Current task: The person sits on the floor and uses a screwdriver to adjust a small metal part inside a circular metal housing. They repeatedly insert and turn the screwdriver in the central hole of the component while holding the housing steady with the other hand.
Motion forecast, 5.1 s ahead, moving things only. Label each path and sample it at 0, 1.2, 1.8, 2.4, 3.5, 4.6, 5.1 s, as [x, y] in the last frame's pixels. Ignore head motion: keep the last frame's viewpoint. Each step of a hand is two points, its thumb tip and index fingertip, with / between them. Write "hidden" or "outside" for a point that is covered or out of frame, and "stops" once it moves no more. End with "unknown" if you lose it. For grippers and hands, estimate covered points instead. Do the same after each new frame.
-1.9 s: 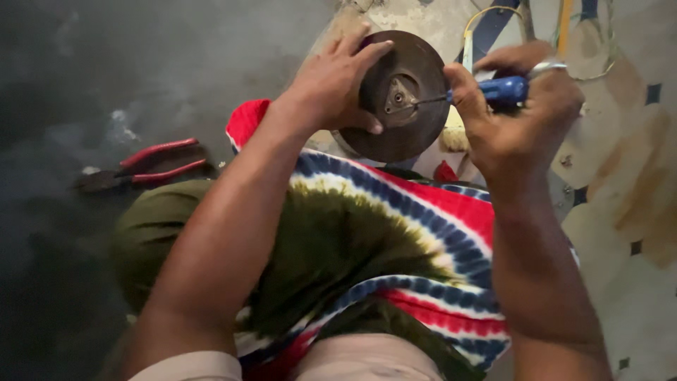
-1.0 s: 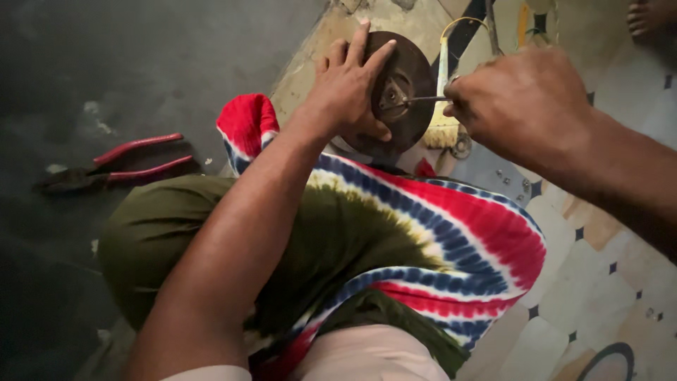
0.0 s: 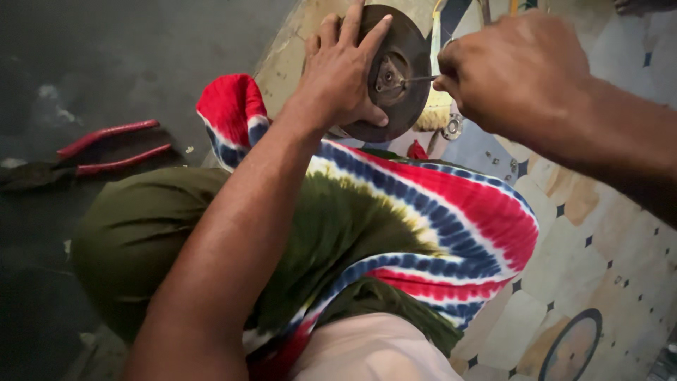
blue-handled screwdriver: [432, 78] [421, 83] [507, 72] [593, 75] [500, 43] [471, 17] [596, 54]
round dark metal housing: [383, 74] [378, 78] [397, 78] [387, 83] [390, 81] [387, 76] [385, 76]
left hand: [375, 127]/[388, 18] [370, 126]/[385, 18] [371, 105]/[370, 24] [371, 80]/[371, 17] [377, 79]/[372, 11] [373, 76]/[365, 9] [373, 75]/[367, 8]
right hand: [440, 84]/[461, 83] [455, 79]/[445, 73] [505, 86]/[514, 62] [595, 67]/[599, 50] [503, 35]/[504, 42] [464, 22]/[467, 26] [558, 51]/[563, 47]

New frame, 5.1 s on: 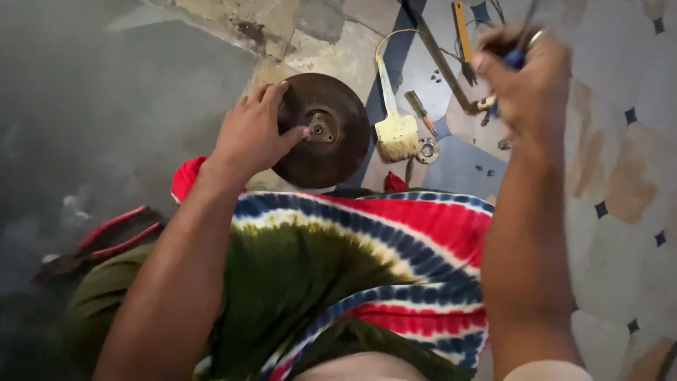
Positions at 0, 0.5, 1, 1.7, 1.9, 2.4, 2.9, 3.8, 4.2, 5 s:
blue-handled screwdriver: [517, 53] [366, 126] [339, 134] [331, 136] [340, 129] [357, 124] [342, 130] [350, 120] [344, 130] [360, 104]
right hand: [476, 61]/[481, 55] [351, 140]/[349, 133] [332, 142]/[333, 133] [328, 147]/[332, 134] [334, 137]/[338, 129] [345, 137]/[345, 131] [339, 138]/[343, 124] [345, 138]/[351, 121] [343, 139]/[342, 126] [353, 113]/[357, 101]

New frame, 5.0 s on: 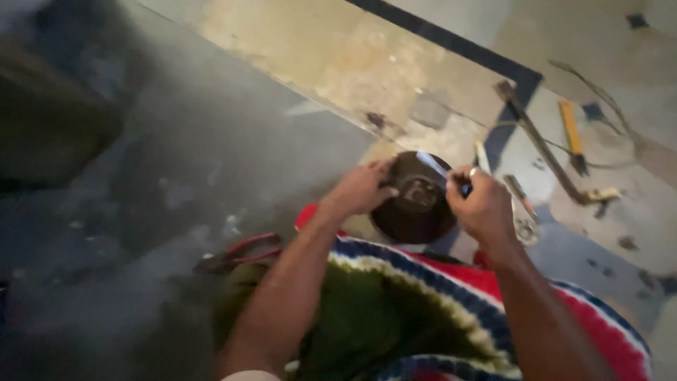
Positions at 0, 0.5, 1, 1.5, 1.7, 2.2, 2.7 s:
blue-handled screwdriver: [455, 180] [433, 184] [436, 182] [429, 190] stops
right hand: [448, 186]/[452, 178] [431, 191]/[433, 182] [434, 186]/[439, 180] [423, 199]/[428, 195] stops

